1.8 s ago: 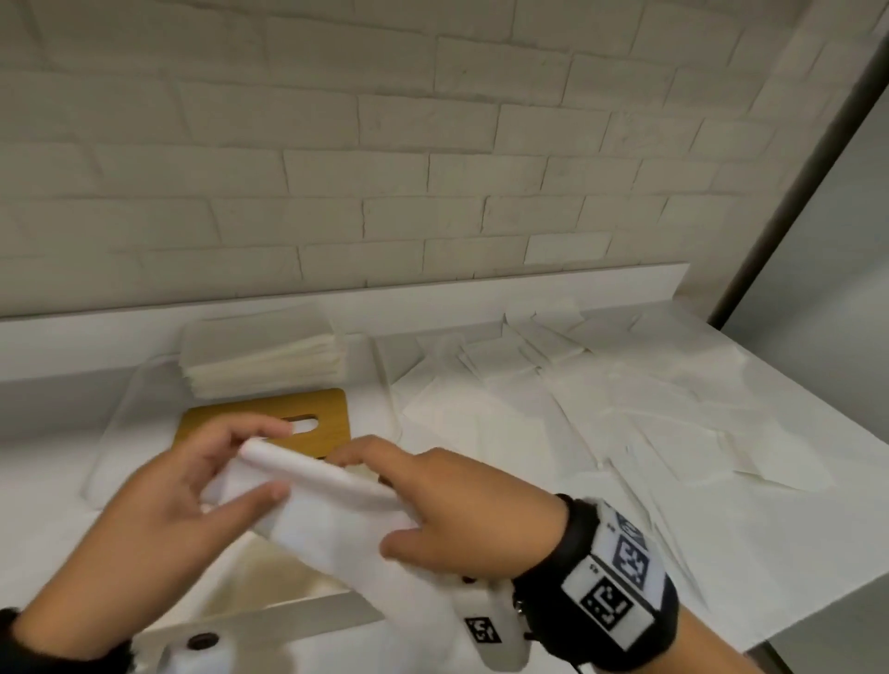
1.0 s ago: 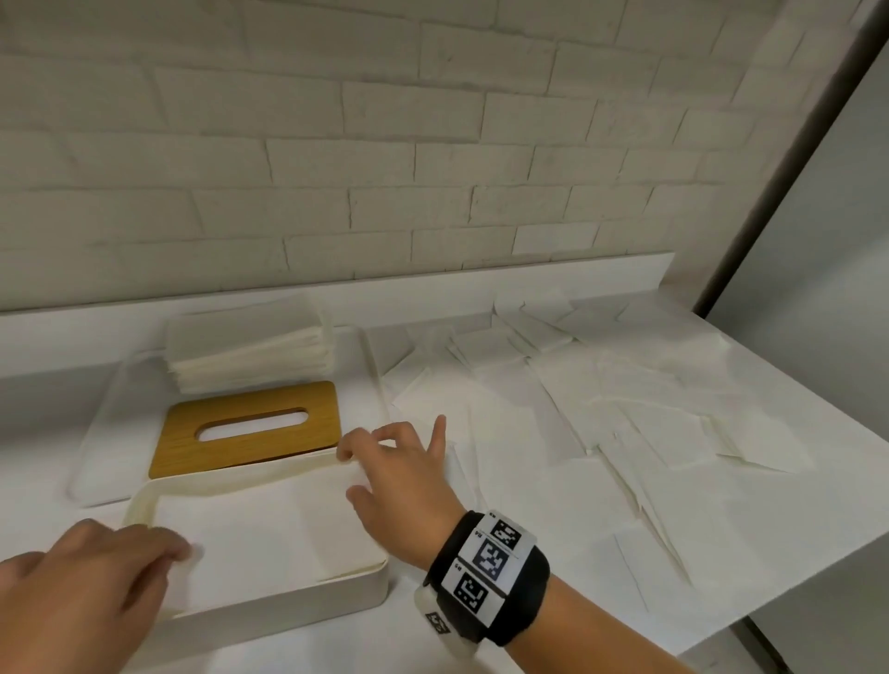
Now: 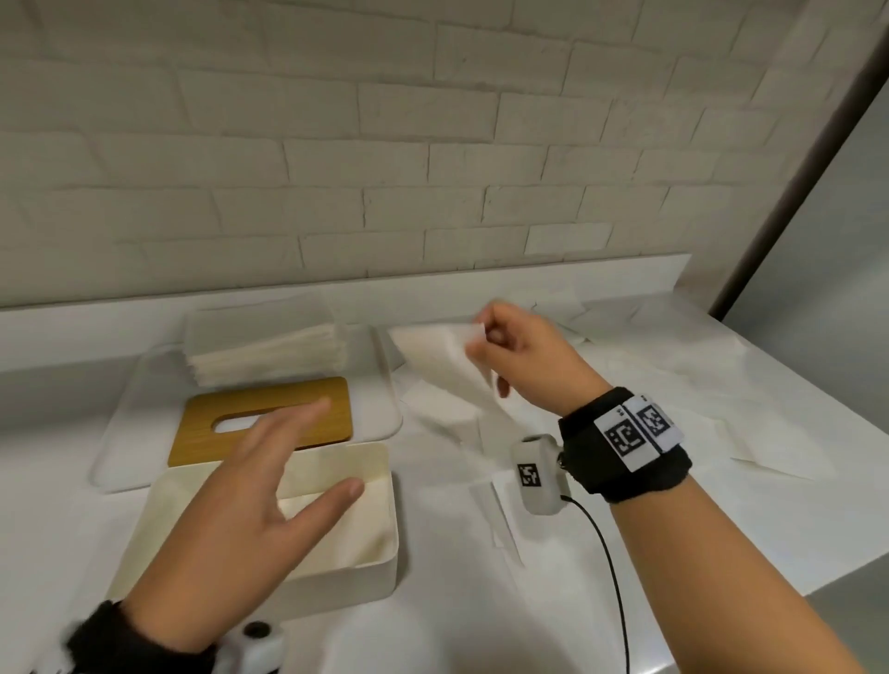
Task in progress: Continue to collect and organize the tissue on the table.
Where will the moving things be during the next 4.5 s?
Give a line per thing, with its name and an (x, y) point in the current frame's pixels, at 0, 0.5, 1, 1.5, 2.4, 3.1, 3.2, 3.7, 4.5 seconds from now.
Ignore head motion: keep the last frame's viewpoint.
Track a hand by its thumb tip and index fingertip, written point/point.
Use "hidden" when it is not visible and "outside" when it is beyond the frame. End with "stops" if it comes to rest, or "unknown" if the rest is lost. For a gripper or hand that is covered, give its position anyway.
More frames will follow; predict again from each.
white tissue sheet: (444, 364) (293, 499) (290, 522) (345, 508) stops
bunch of white tissues: hidden hidden hidden hidden (497, 415) (462, 463) (462, 455) (482, 449) (536, 388)
left hand: (362, 478)/(340, 400) (244, 478)/(220, 411) (245, 507)/(249, 512) (350, 549)/(357, 525) (506, 410)/(463, 386) (452, 444)/(450, 434) (453, 438)/(445, 425) (471, 432)/(467, 419) (517, 350)/(527, 341)
right hand: (473, 345)/(481, 348) (405, 398)/(392, 391) (362, 518)/(357, 537) (574, 488)/(559, 432) (502, 406)/(485, 416) (551, 367)/(537, 355) (557, 367)/(553, 361) (607, 325)/(597, 314) (638, 373)/(618, 359)

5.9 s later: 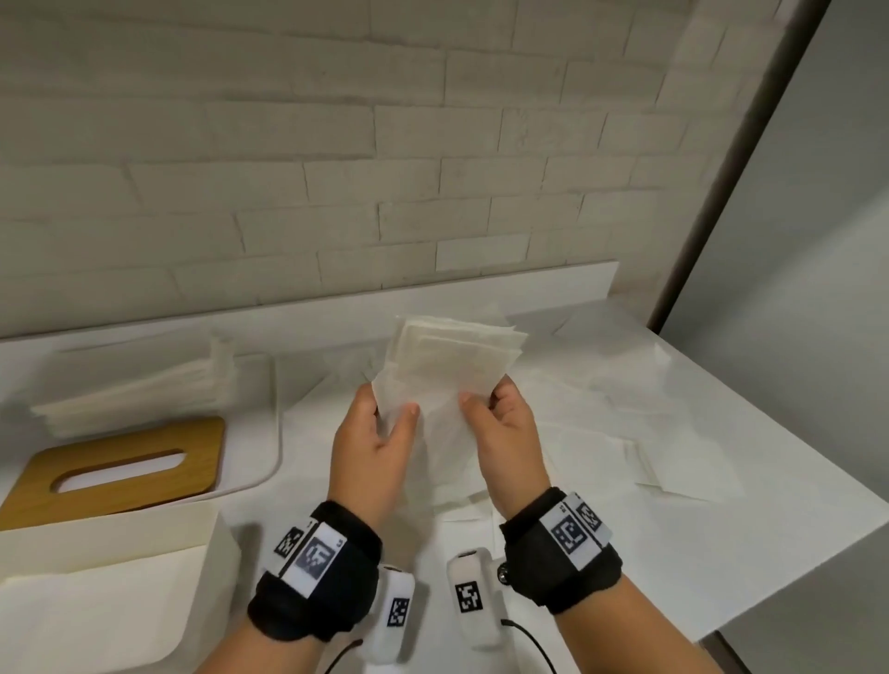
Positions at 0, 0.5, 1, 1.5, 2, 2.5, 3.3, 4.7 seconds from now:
bunch of white tissues: (442, 396) (461, 372) (475, 395) (492, 516) (468, 542) (479, 554) (566, 513) (767, 566)
left hand: (412, 405)/(406, 386) (449, 431)/(428, 397) (430, 424)/(417, 394) (448, 482)/(449, 469) (380, 561)/(405, 524) (406, 488)/(412, 489) (529, 501)/(513, 474) (490, 498)/(512, 481)
right hand: (462, 396)/(458, 376) (493, 370)/(492, 350) (520, 410)/(513, 377) (554, 508)/(542, 461) (550, 532)/(548, 520) (547, 535)/(548, 527) (640, 497)/(640, 430) (846, 552)/outside

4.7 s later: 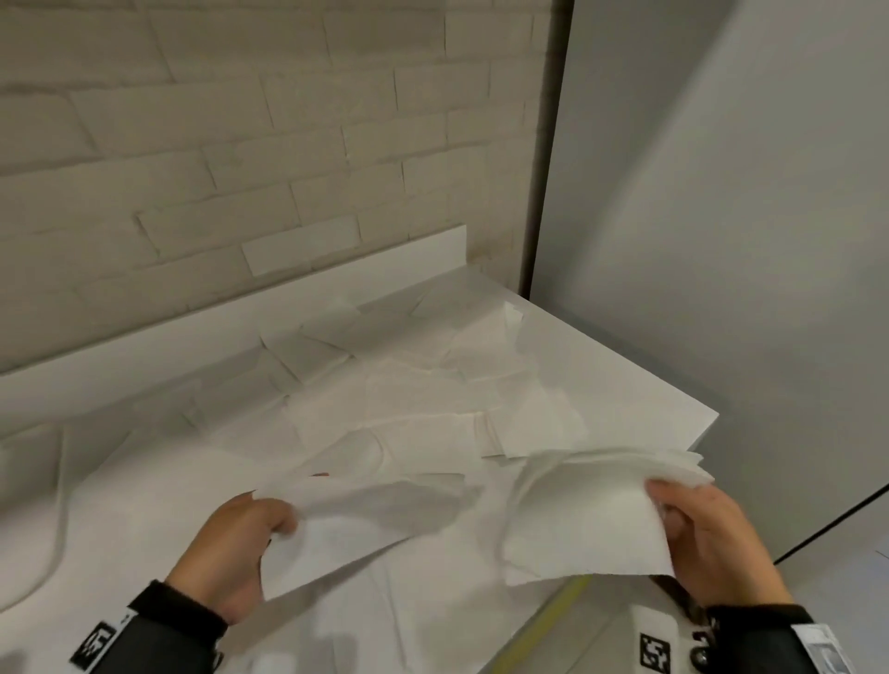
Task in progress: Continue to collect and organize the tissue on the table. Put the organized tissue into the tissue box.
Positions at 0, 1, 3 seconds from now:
bunch of white tissues: (583, 517) (460, 498) outside
left hand: (291, 537)/(323, 505) (387, 519)/(418, 503) outside
right hand: (643, 484)/(672, 529) (523, 502)/(526, 472) (230, 521)/(303, 442)

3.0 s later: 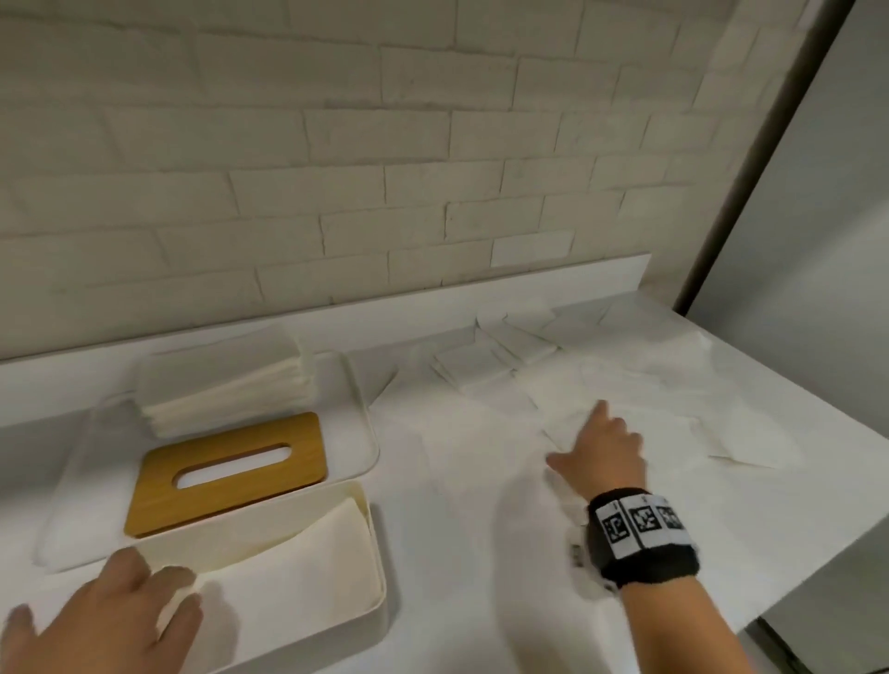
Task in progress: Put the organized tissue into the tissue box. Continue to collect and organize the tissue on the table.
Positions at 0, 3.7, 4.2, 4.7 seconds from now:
right hand: (539, 451)/(592, 403) (397, 362)/(393, 355) unknown

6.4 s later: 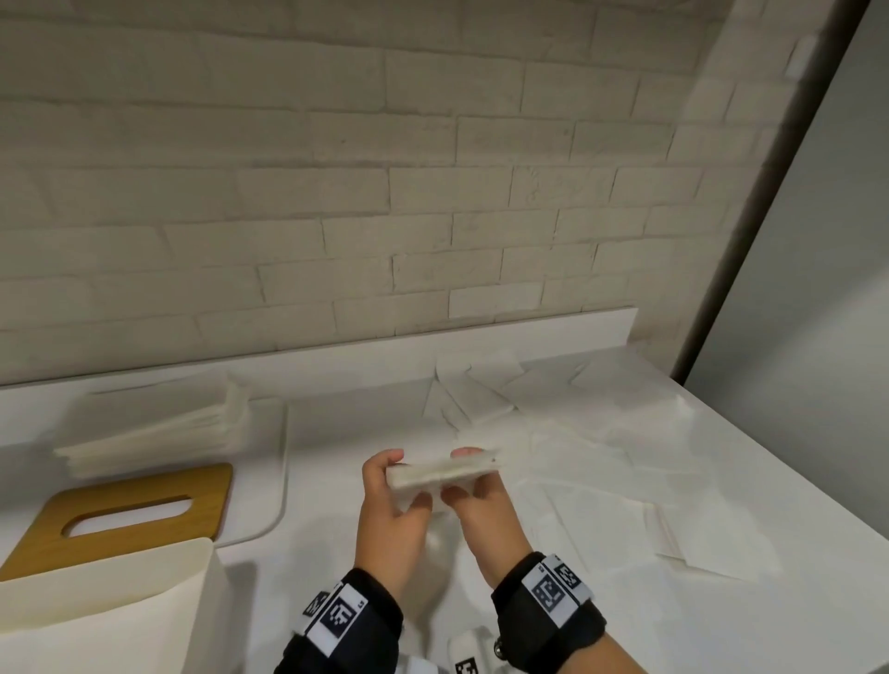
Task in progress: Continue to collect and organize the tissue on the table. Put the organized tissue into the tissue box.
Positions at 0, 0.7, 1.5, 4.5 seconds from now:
bunch of white tissues: (442, 475) (404, 461) (485, 526) hidden
left hand: (426, 497)/(407, 457) (401, 467)/(401, 442) (417, 521)/(417, 481) (475, 629)/(460, 625)
right hand: (445, 492)/(446, 463) (437, 521)/(439, 481) (565, 510)/(560, 507) (692, 572)/(703, 513)

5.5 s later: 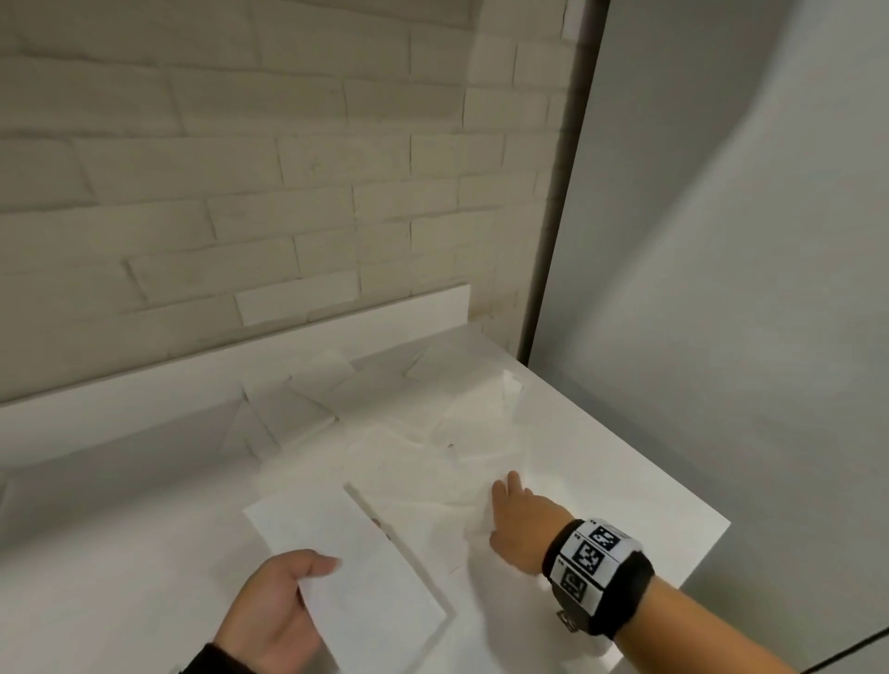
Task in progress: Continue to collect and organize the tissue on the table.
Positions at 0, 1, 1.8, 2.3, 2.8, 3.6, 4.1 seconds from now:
bunch of white tissues: (354, 577) (389, 549) (311, 433) (296, 506) (295, 518) (319, 433) (317, 430)
left hand: (343, 569)/(378, 535) (377, 524)/(416, 512) unknown
right hand: (504, 534)/(502, 482) (422, 594)/(379, 569) (336, 429)/(318, 374) (365, 429)/(378, 385) (349, 421)/(338, 418) (339, 464)/(328, 427) (348, 451)/(343, 414)

